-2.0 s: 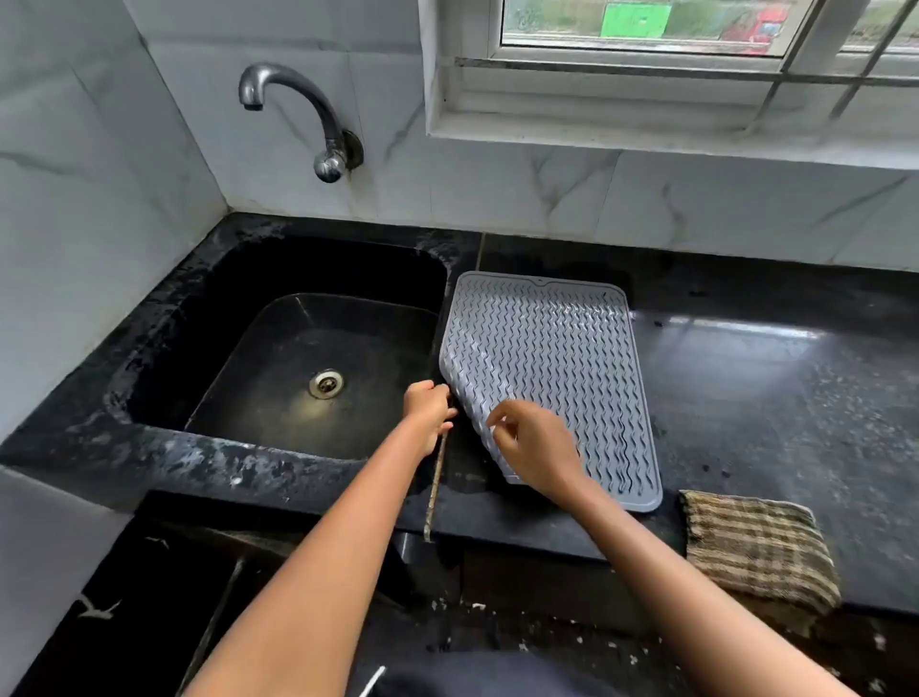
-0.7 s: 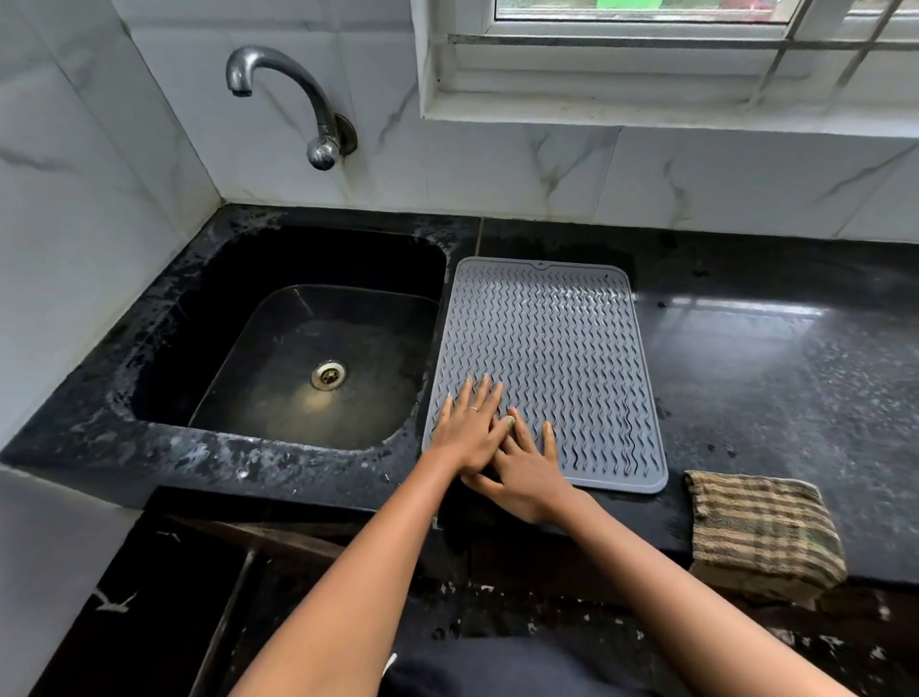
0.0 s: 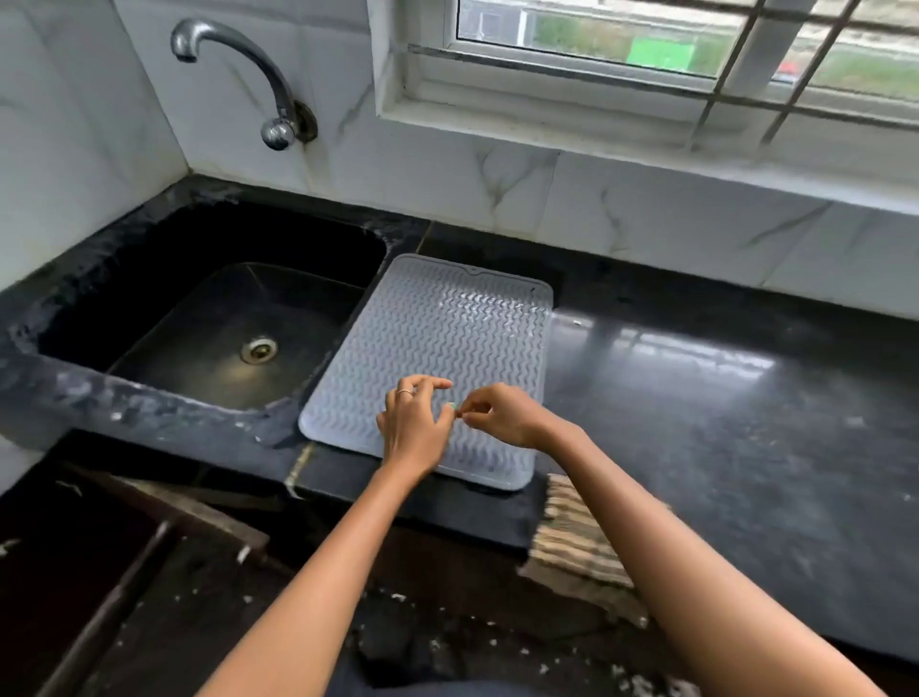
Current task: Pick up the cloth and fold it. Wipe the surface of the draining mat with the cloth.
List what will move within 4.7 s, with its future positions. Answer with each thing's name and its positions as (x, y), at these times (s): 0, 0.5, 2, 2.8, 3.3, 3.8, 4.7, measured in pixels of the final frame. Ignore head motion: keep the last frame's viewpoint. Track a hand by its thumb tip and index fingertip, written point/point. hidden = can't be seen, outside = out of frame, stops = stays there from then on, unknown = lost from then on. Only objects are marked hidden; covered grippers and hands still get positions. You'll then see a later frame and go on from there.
brown checked cloth: (582, 543) (643, 559) (686, 478) (512, 325) (514, 311) (559, 267) (517, 247)
left hand: (449, 404)/(446, 384) (598, 501)/(579, 464) (644, 477)/(610, 424) (506, 320)/(523, 314) (486, 276)/(514, 309) (498, 291)/(490, 266) (450, 278)/(435, 251)
right hand: (465, 416)/(459, 419) (621, 534)/(625, 486) (647, 438)/(634, 429) (493, 309)/(510, 298) (497, 317)/(501, 309) (555, 272)/(582, 261) (511, 270)/(494, 263)

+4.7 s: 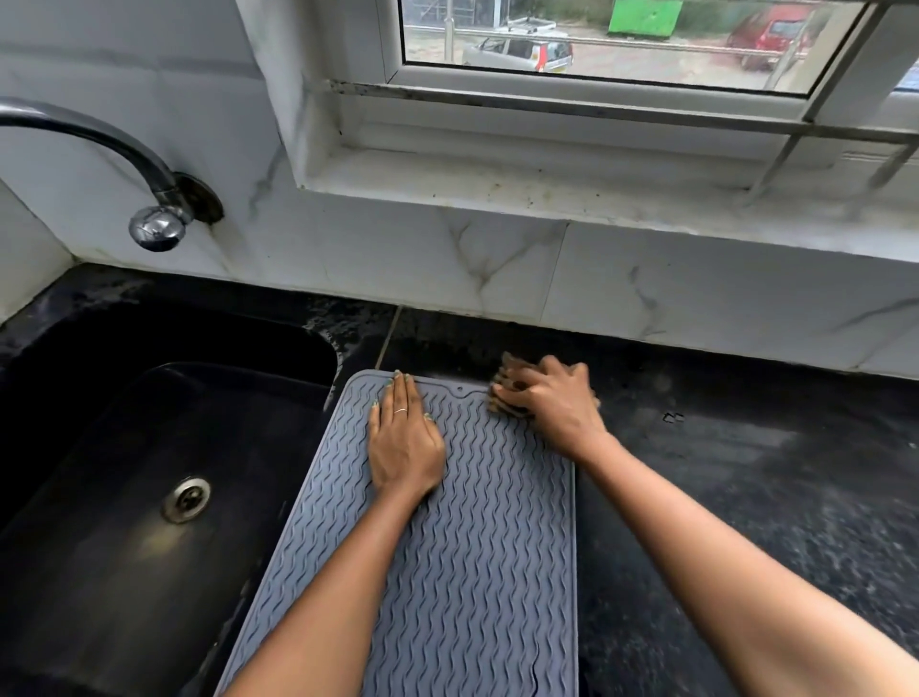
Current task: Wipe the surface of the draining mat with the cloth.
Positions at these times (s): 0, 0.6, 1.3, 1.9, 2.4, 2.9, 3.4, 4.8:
brown checked cloth: (520, 388) (514, 394) (547, 404) (550, 539) (545, 438) (560, 546) (559, 539) (524, 501)
left hand: (427, 411)/(403, 370) (503, 440)/(497, 398) (526, 444)/(532, 404) (527, 442)/(534, 399) (518, 438)/(526, 395) (509, 439)/(518, 402) (523, 482)/(546, 442) (474, 527)/(478, 475)
right hand: (512, 393)/(487, 381) (529, 399)/(500, 371) (569, 441)/(569, 371) (546, 550)/(535, 543) (547, 482)/(534, 423) (585, 569)/(562, 526) (565, 612)/(543, 545) (514, 554)/(499, 493)

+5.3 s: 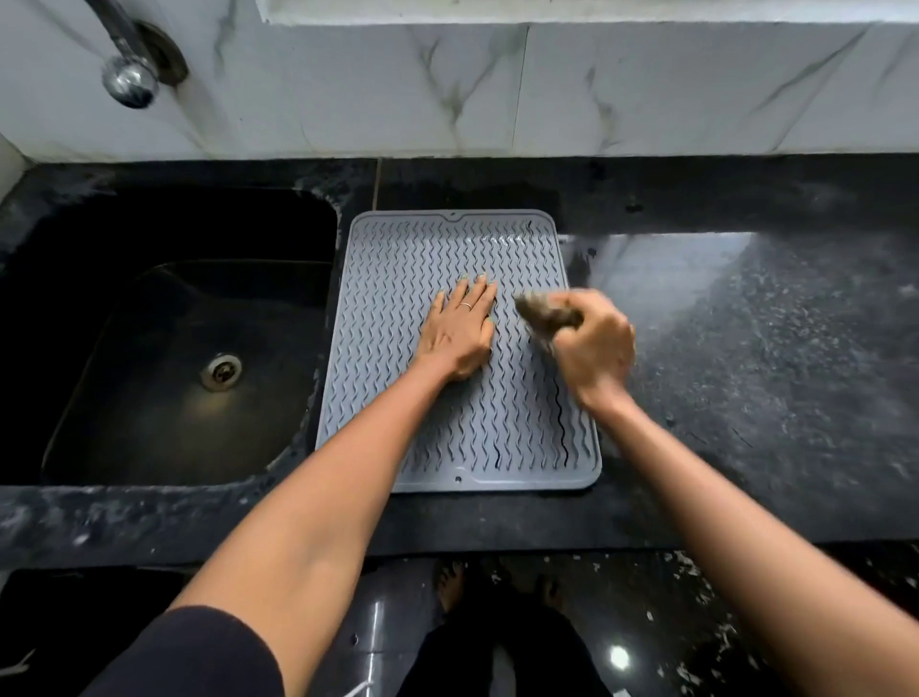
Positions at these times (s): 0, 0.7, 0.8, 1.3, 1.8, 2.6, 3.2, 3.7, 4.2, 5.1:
brown checked cloth: (549, 313) (550, 445) (549, 461) (559, 478) (558, 281) (531, 217) (490, 224) (501, 228) (535, 230) (518, 236)
left hand: (489, 316)/(490, 277) (485, 342)/(485, 300) (486, 345)/(484, 304) (484, 361)/(479, 317) (475, 305)/(469, 275) (460, 235)/(456, 199) stops
right hand: (569, 317)/(549, 294) (572, 492)/(539, 466) (574, 504)/(540, 485) (586, 530)/(546, 495) (579, 303)/(543, 265) (521, 218)/(517, 223) (493, 251)/(481, 219) (512, 226)/(496, 218) (496, 247)/(497, 216) (499, 259)/(490, 231)

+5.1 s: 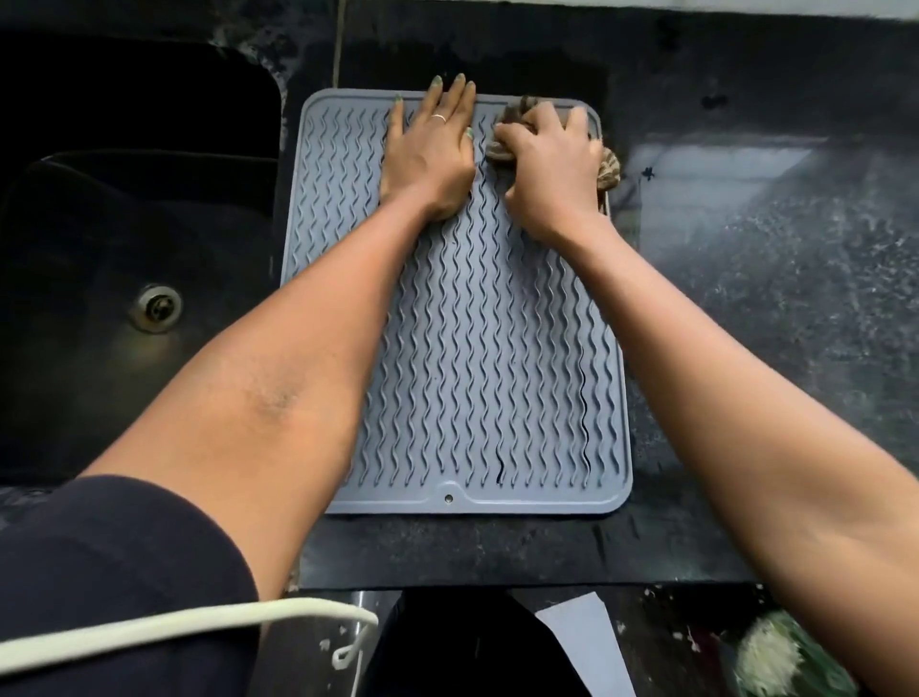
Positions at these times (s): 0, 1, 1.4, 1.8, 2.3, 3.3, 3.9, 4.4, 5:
brown checked cloth: (546, 144) (545, 293) (551, 266) (551, 424) (559, 440) (567, 494) (486, 103) (486, 224) (483, 203)
left hand: (464, 130)/(466, 78) (478, 189)/(480, 136) (471, 258)/(467, 200) (467, 271)/(460, 215) (474, 338)/(461, 276) (459, 318)/(445, 278) (428, 135)/(420, 84) stops
right hand: (516, 178)/(506, 132) (508, 318)/(511, 305) (536, 295)/(523, 247) (517, 450)/(512, 434) (535, 460)/(523, 434) (572, 482)/(519, 455) (453, 140)/(452, 97) (470, 234)/(457, 227) (463, 224)/(443, 208)

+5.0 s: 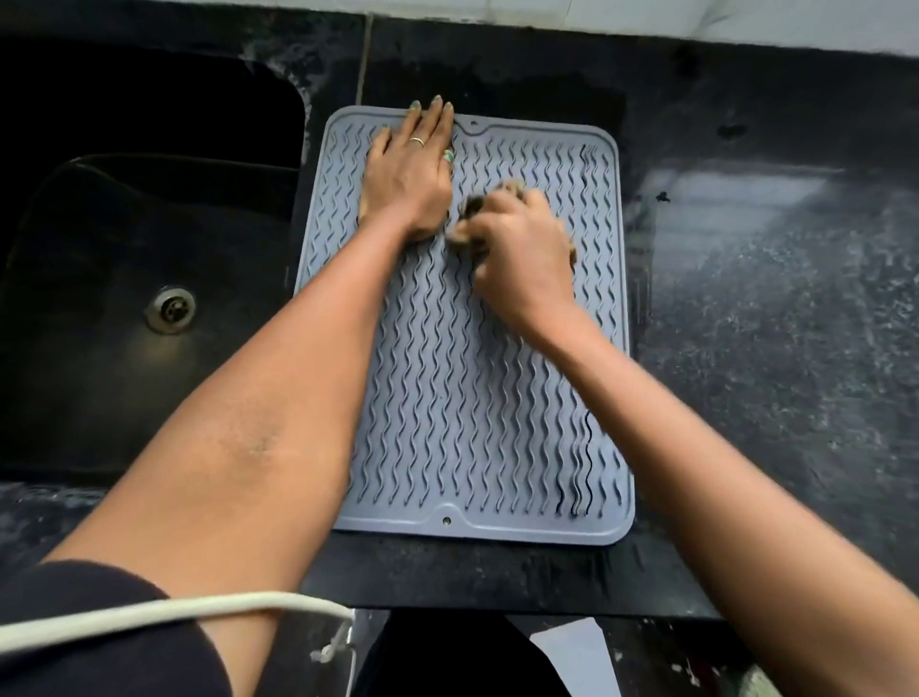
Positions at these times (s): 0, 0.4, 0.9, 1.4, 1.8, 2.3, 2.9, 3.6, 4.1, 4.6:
brown checked cloth: (500, 223) (500, 125) (497, 338) (507, 232) (513, 317) (504, 389) (496, 403) (507, 526) (521, 360) (463, 131)
left hand: (444, 151)/(443, 99) (446, 149)/(443, 100) (446, 152)/(445, 100) (435, 221)/(430, 168) (440, 228)/(431, 173) (431, 286)/(424, 230) (424, 324)/(424, 269) (430, 347)/(418, 289) (409, 268)/(403, 223) (402, 167)/(401, 114)
right hand: (479, 243)/(460, 226) (501, 146)/(482, 112) (487, 364)/(465, 359) (499, 266)/(481, 229) (504, 296)/(494, 294) (487, 414)/(474, 402) (476, 399)/(479, 396) (482, 544)/(465, 529) (538, 375)/(493, 343) (450, 166)/(439, 102)

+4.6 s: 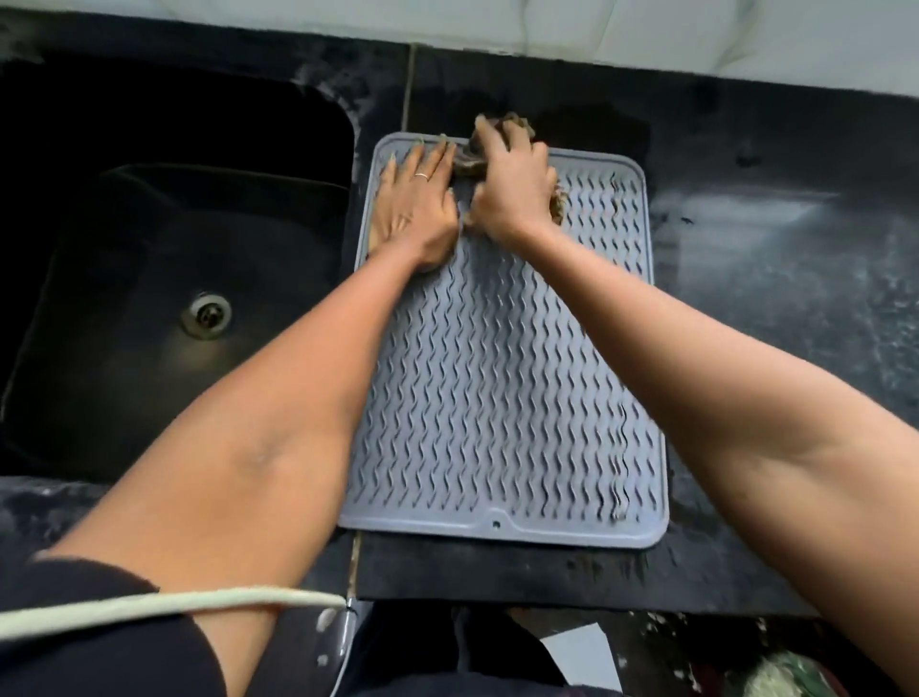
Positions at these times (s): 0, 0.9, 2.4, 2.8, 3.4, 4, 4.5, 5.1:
brown checked cloth: (505, 158) (484, 194) (494, 348) (504, 250) (493, 330) (499, 439) (514, 575) (462, 178)
left hand: (445, 189)/(445, 139) (448, 184)/(446, 134) (446, 220)/(442, 172) (443, 266)/(436, 218) (438, 302)/(430, 249) (435, 326)/(427, 273) (440, 330)/(430, 279) (423, 186)/(429, 145)
right hand: (492, 190)/(483, 130) (480, 214)/(464, 189) (465, 375)/(460, 373) (477, 289)/(474, 248) (489, 350)/(478, 309) (487, 439)/(476, 417) (523, 584)/(500, 560) (476, 177)/(461, 135)

